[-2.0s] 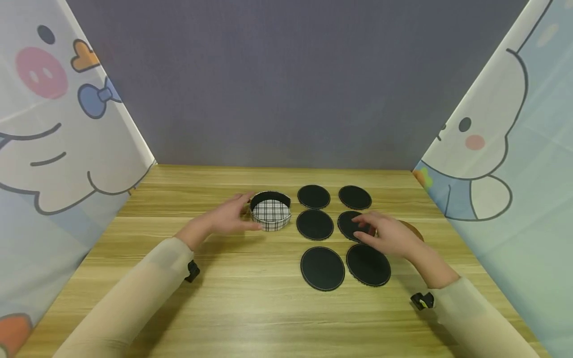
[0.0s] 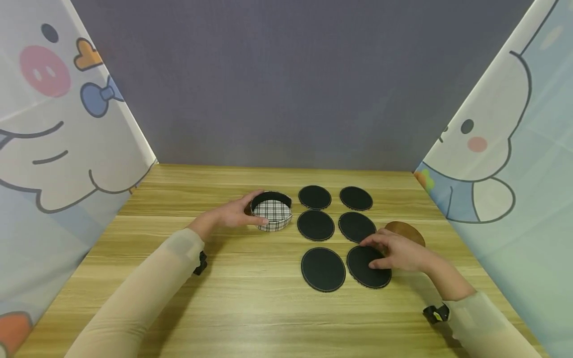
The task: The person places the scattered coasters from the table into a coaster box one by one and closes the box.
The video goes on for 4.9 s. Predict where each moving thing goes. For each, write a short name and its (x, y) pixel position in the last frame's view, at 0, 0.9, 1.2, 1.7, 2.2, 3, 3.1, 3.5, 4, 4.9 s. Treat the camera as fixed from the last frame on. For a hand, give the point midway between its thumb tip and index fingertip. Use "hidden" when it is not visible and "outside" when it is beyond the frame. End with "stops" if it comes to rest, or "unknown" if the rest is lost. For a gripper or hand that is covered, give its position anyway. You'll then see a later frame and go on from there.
round black coaster: (369, 266) (368, 270) (368, 270) (369, 270) (369, 254) (346, 230) (343, 228) (327, 218) (306, 208) (281, 203)
right hand: (367, 263) (366, 270) (368, 284) (369, 284) (368, 263) (343, 238) (340, 235) (322, 222) (300, 211) (275, 207)

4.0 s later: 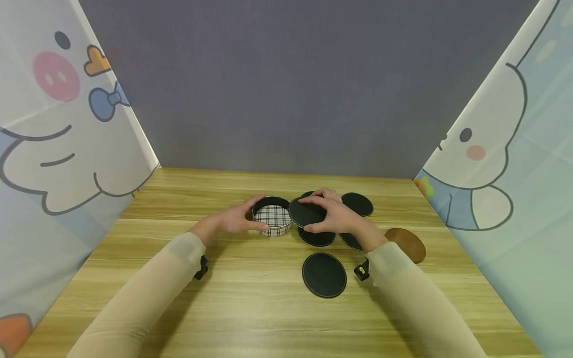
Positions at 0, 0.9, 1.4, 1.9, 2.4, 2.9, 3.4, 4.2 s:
round black coaster: (307, 213) (283, 208) (274, 209) (271, 210) (271, 211) stops
right hand: (301, 216) (276, 212) (268, 213) (266, 215) (265, 215) (273, 212) (302, 223) (325, 272)

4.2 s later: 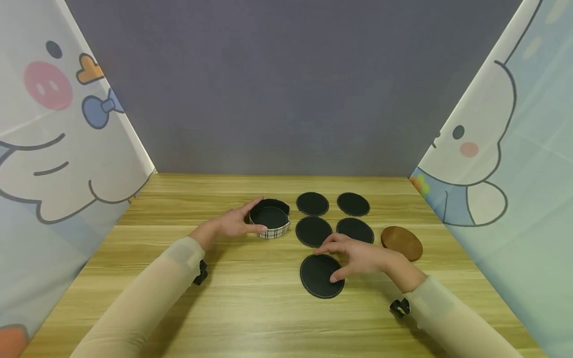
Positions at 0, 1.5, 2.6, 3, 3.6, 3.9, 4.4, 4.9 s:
round black coaster: (322, 275) (311, 278) (308, 257) (303, 231) (282, 213) (275, 213) (270, 212) (268, 213)
right hand: (323, 273) (309, 282) (304, 267) (297, 237) (277, 216) (270, 215) (265, 216) (264, 217)

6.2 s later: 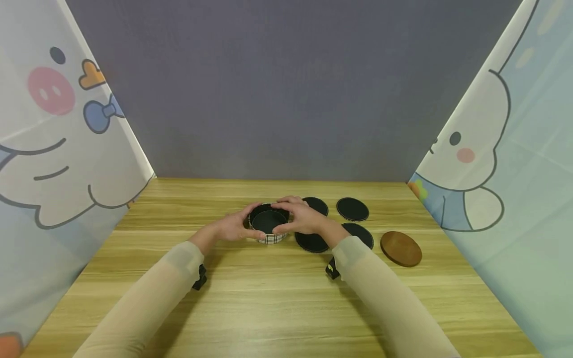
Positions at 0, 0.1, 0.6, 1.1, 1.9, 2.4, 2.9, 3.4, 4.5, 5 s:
right hand: (270, 219) (275, 218) (308, 222) (324, 237) (319, 249) (318, 254) (305, 251) (305, 258) (310, 256) (312, 242)

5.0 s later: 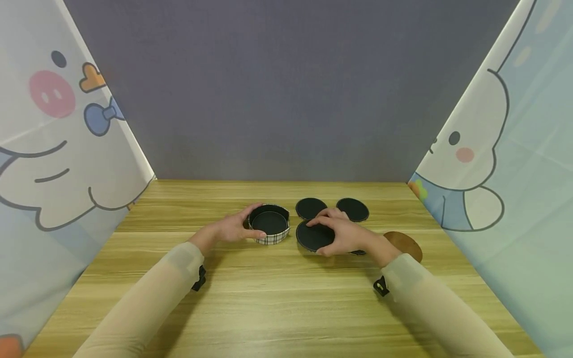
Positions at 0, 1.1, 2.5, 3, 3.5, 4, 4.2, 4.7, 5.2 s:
round black coaster: (315, 235) (282, 218) (268, 219) stops
round black coaster: (357, 251) (357, 251) (357, 251) (357, 251) (357, 251) (357, 251) (357, 251) (357, 251) (362, 238)
right hand: (312, 242) (277, 223) (263, 224) (264, 226) (264, 224) (279, 219) (304, 219) (352, 231) (358, 240)

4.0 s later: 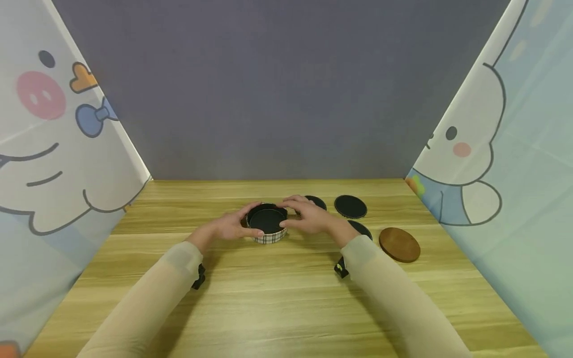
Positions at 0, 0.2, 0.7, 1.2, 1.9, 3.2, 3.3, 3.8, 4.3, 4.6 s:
round black coaster: (360, 232) (360, 232) (360, 232) (357, 238) (350, 246) (336, 248) (336, 248) (333, 250) (328, 232) (321, 225)
right hand: (277, 217) (302, 218) (350, 228) (356, 237) (348, 245) (332, 255) (333, 257) (329, 256) (322, 238) (315, 230)

